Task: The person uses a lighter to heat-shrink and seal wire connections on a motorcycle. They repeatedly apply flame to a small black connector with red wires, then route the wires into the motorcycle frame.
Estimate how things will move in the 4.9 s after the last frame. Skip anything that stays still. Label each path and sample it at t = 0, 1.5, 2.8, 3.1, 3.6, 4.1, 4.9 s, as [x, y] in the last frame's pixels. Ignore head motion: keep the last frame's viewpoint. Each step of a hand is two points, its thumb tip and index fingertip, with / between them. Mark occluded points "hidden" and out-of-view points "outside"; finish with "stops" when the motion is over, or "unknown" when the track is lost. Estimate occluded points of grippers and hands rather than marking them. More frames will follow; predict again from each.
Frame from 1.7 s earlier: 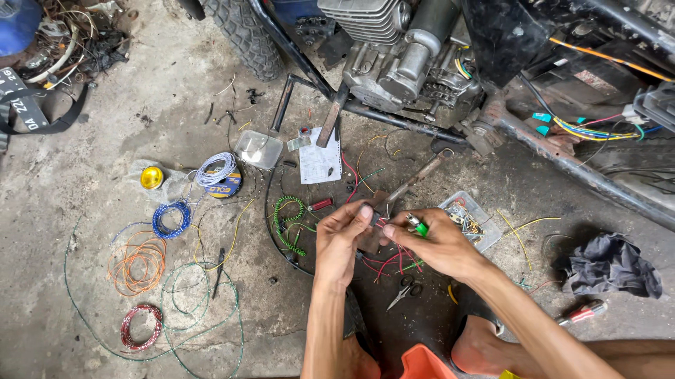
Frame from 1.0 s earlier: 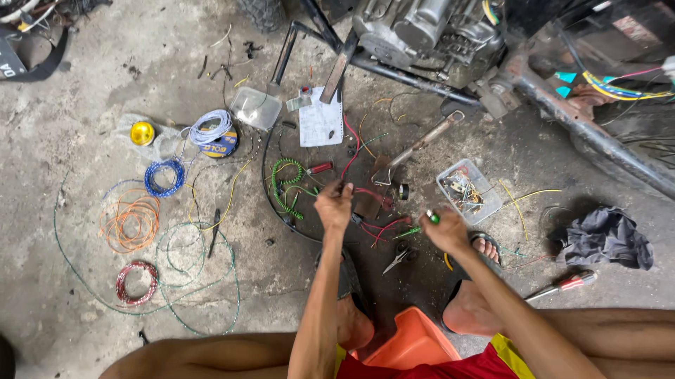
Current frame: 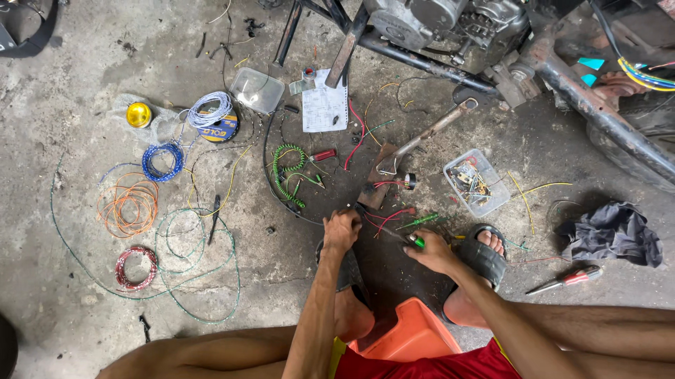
green lighter: [416, 241] [391, 227] stops
black-handled scissors: [392, 234] [375, 222] stops
left hand: [359, 227]/[358, 224] [363, 206]/[364, 203] [362, 207]/[365, 204] [361, 206]/[364, 201] stops
right hand: [405, 249]/[410, 241] [368, 228]/[378, 238] [373, 230]/[384, 238] stops

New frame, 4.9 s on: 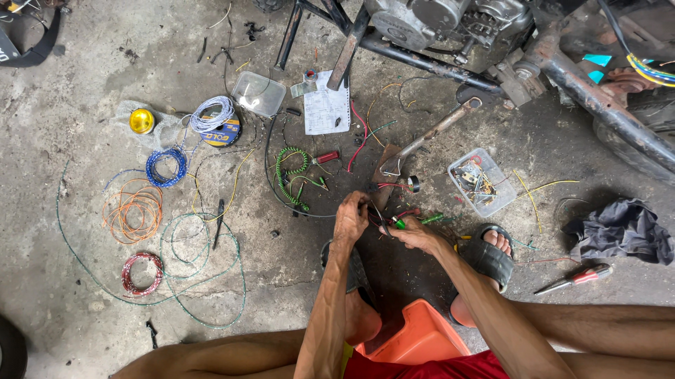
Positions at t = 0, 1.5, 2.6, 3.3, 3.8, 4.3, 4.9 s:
green lighter: [399, 223] [381, 225] [398, 231] [413, 210] [444, 195] [586, 94] [642, 97]
black connector with red wires: [374, 186] [374, 186] [374, 186] [374, 186] [375, 185] [376, 132] [404, 120]
black-handled scissors: [382, 220] hidden hidden [404, 235] [417, 240] stops
left hand: [367, 206]/[367, 199] [363, 200]/[361, 198] [376, 224]/[370, 216] [391, 211]/[392, 209] [380, 186]/[377, 183] [402, 127]/[396, 118] [437, 106]/[439, 104]
right hand: [378, 229]/[392, 236] [385, 226]/[379, 220] [396, 234]/[396, 225] [394, 210]/[401, 212] [420, 191]/[432, 197] [526, 89]/[519, 84] [571, 92]/[552, 87]

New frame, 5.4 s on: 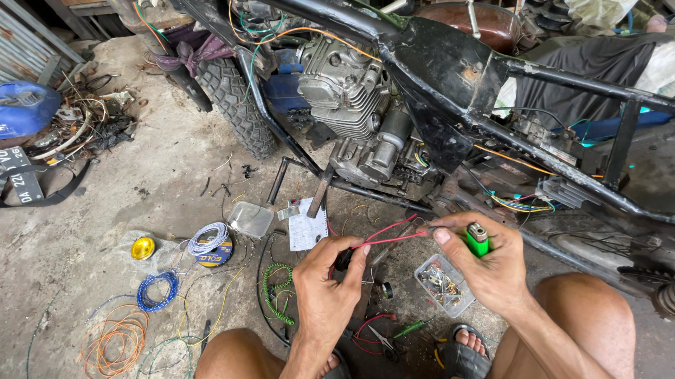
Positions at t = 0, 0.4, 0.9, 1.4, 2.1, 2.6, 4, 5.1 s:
green lighter: [477, 240] [472, 248] [465, 247] [482, 245] [456, 243] [420, 249] [424, 253] [414, 242]
black connector with red wires: [345, 256] [341, 257] [339, 254] [369, 264] [365, 249] [365, 252] [348, 250] [353, 248]
left hand: [363, 247]/[363, 246] [362, 245]/[360, 244] [359, 241]/[359, 241] [401, 267]/[389, 243] [389, 252]/[380, 239] [377, 257]/[376, 227] [365, 253]/[368, 246] [369, 258]/[366, 238]
right hand: [438, 233]/[432, 229] [433, 244]/[428, 236] [426, 243]/[422, 237] [430, 244]/[436, 235] [409, 249]/[417, 243] [384, 258]/[373, 247] [383, 260]/[384, 244] [374, 250]/[377, 249]

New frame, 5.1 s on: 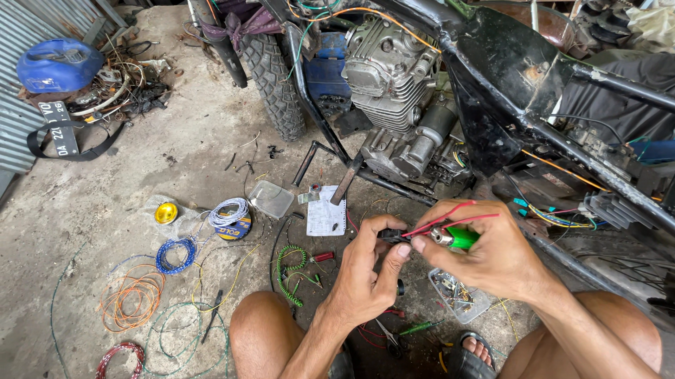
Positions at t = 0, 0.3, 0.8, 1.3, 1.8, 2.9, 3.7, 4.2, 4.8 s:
green lighter: [456, 237] [455, 234] [454, 253] [461, 253] [449, 249] [411, 227] [411, 243] [412, 241] [416, 245]
black connector with red wires: [391, 235] [390, 234] [388, 238] [392, 239] [387, 237] [371, 218] [382, 220] [386, 221] [374, 222]
left hand: [404, 247]/[402, 228] [405, 245]/[400, 227] [409, 251]/[402, 233] [407, 255]/[406, 234] [395, 250]/[399, 228] [376, 227]/[368, 199] [383, 228]/[379, 205] [389, 231]/[382, 206] [379, 225]/[370, 217]
right hand: [412, 240]/[415, 239] [415, 233]/[410, 237] [417, 253]/[408, 244] [422, 255]/[414, 243] [407, 252]/[403, 243] [398, 239]/[417, 236] [416, 222]/[396, 256] [415, 227]/[419, 249] [414, 219]/[398, 261]

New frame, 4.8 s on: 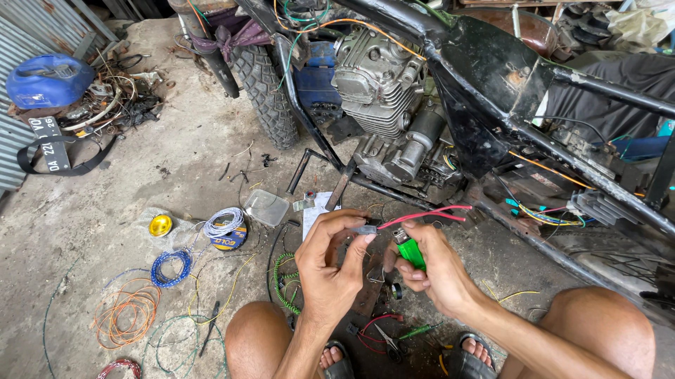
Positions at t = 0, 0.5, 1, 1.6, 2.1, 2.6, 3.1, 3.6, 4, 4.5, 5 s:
green lighter: [409, 249] [404, 250] [405, 251] [409, 256] [415, 254] [435, 234] [450, 218] [398, 253] [400, 248] [398, 247] [404, 246]
black connector with red wires: [366, 228] [373, 229] [375, 227] [378, 234] [379, 235] [372, 220] [365, 216] [371, 217] [375, 218] [376, 219] [364, 214]
left hand: [371, 232]/[362, 224] [373, 233]/[369, 227] [369, 232]/[367, 233] [365, 237]/[369, 245] [366, 236]/[370, 245] [383, 236]/[368, 205] [369, 227]/[360, 202] [371, 229]/[362, 203] [376, 230]/[363, 203] [376, 231]/[364, 204] [362, 225]/[351, 205]
right hand: [406, 224]/[392, 266] [408, 230]/[390, 263] [400, 232]/[387, 267] [405, 230]/[396, 277] [407, 229]/[406, 271] [396, 237]/[400, 249] [415, 220]/[427, 216] [394, 230]/[388, 250] [408, 234]/[390, 249] [403, 228]/[389, 253] [404, 229]/[382, 261]

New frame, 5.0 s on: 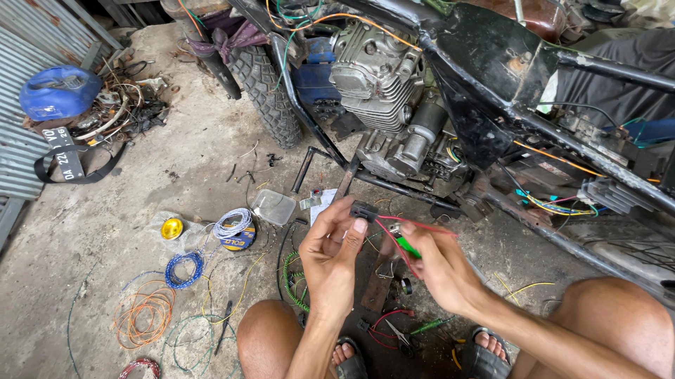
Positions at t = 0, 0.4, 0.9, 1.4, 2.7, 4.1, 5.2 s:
green lighter: [406, 242] [442, 243] [407, 258] [399, 248] [373, 273] [471, 234] [484, 235]
black connector with red wires: [364, 212] [335, 213] [368, 233] [373, 236] [326, 215] [345, 235] [372, 243]
left hand: [362, 223]/[351, 203] [338, 223]/[321, 225] [349, 242]/[355, 254] [350, 244]/[358, 255] [334, 221]/[322, 206] [369, 232]/[357, 223] [390, 257]/[381, 233]
right hand: [406, 226]/[385, 258] [428, 244]/[439, 224] [414, 242]/[395, 263] [413, 240]/[395, 267] [367, 281]/[366, 269] [417, 234]/[417, 218] [483, 219]/[439, 204]

